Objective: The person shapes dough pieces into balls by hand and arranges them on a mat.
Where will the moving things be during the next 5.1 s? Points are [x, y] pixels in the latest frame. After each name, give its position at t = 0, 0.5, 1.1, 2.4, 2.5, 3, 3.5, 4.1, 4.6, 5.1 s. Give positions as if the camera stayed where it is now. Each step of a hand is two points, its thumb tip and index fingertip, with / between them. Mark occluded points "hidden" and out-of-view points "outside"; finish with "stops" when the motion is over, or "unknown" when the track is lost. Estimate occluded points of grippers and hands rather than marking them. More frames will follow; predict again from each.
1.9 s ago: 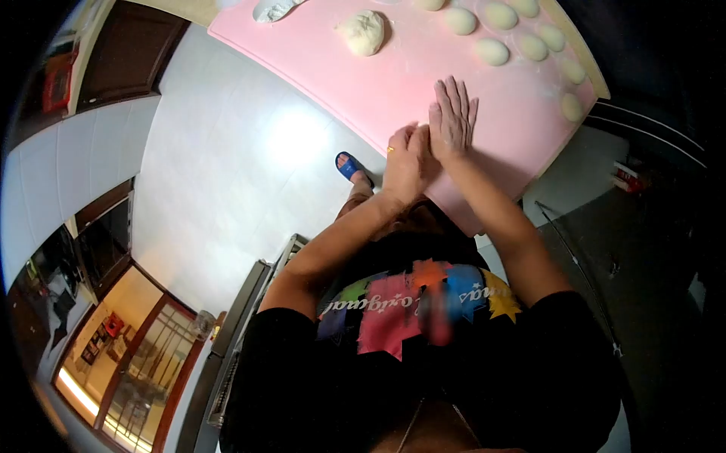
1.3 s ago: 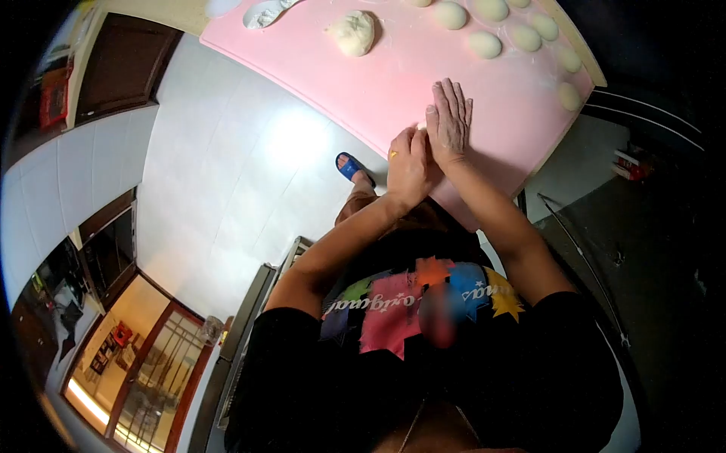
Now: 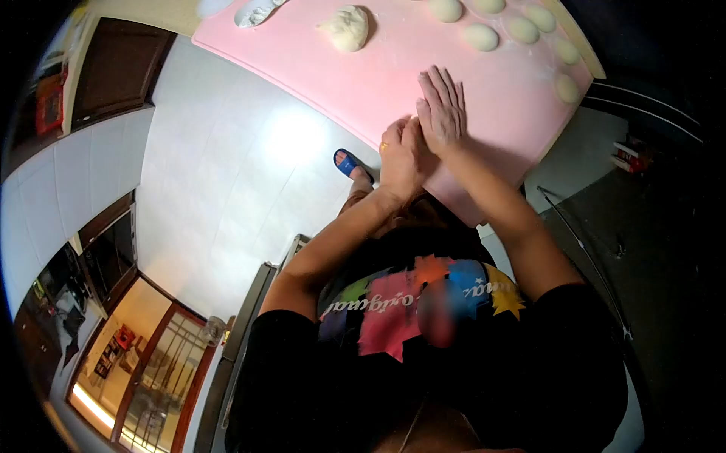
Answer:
small white dough ball: [420, 127] [426, 117] [429, 112] [437, 117] [434, 135] [442, 113] [437, 106] [437, 109] [425, 123] [428, 128]
left hand: [438, 155]/[417, 117] [434, 136]/[416, 105] [433, 130]/[411, 97] [443, 139]/[423, 104] [445, 156]/[428, 122] [445, 130]/[429, 93] [438, 118]/[413, 83] [432, 112]/[408, 79] [431, 145]/[413, 105] [438, 157]/[424, 123]
right hand: [419, 102]/[424, 76] [417, 77]/[411, 52] [414, 72]/[407, 47] [419, 81]/[409, 58] [436, 107]/[436, 82] [418, 77]/[415, 48] [412, 62]/[411, 40] [408, 61]/[407, 37] [418, 86]/[421, 60] [431, 105]/[439, 81]

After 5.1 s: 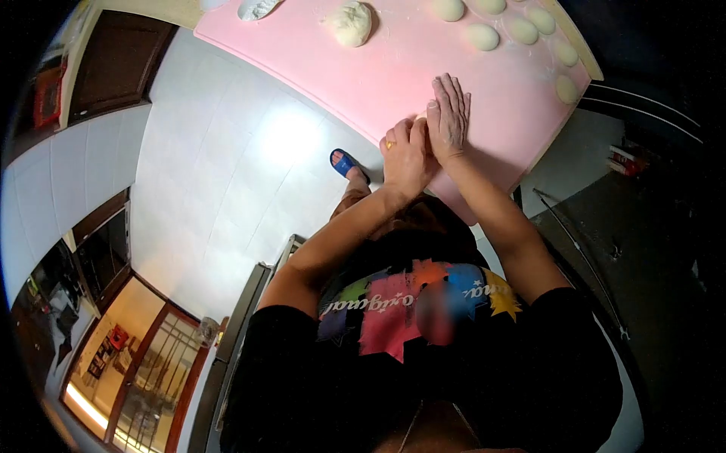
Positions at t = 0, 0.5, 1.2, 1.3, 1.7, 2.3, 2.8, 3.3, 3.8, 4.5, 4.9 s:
small white dough ball: [424, 125] [431, 105] [424, 118] [425, 113] [429, 98] [431, 99] [420, 102] [422, 123] [421, 122] [420, 120] [423, 96]
left hand: [435, 154]/[421, 119] [436, 127]/[411, 90] [438, 141]/[413, 102] [433, 156]/[414, 114] [434, 110]/[409, 73] [429, 105]/[402, 67] [430, 120]/[406, 77] [432, 146]/[414, 106] [434, 141]/[416, 108] [428, 145]/[412, 111] [432, 112]/[405, 79]
right hand: [428, 102]/[436, 78] [423, 51]/[407, 41] [416, 77]/[414, 52] [419, 102]/[427, 77] [404, 55]/[399, 32] [397, 54]/[395, 29] [412, 64]/[415, 40] [424, 85]/[429, 64] [425, 88]/[430, 63] [423, 99]/[433, 75] [400, 51]/[398, 33]

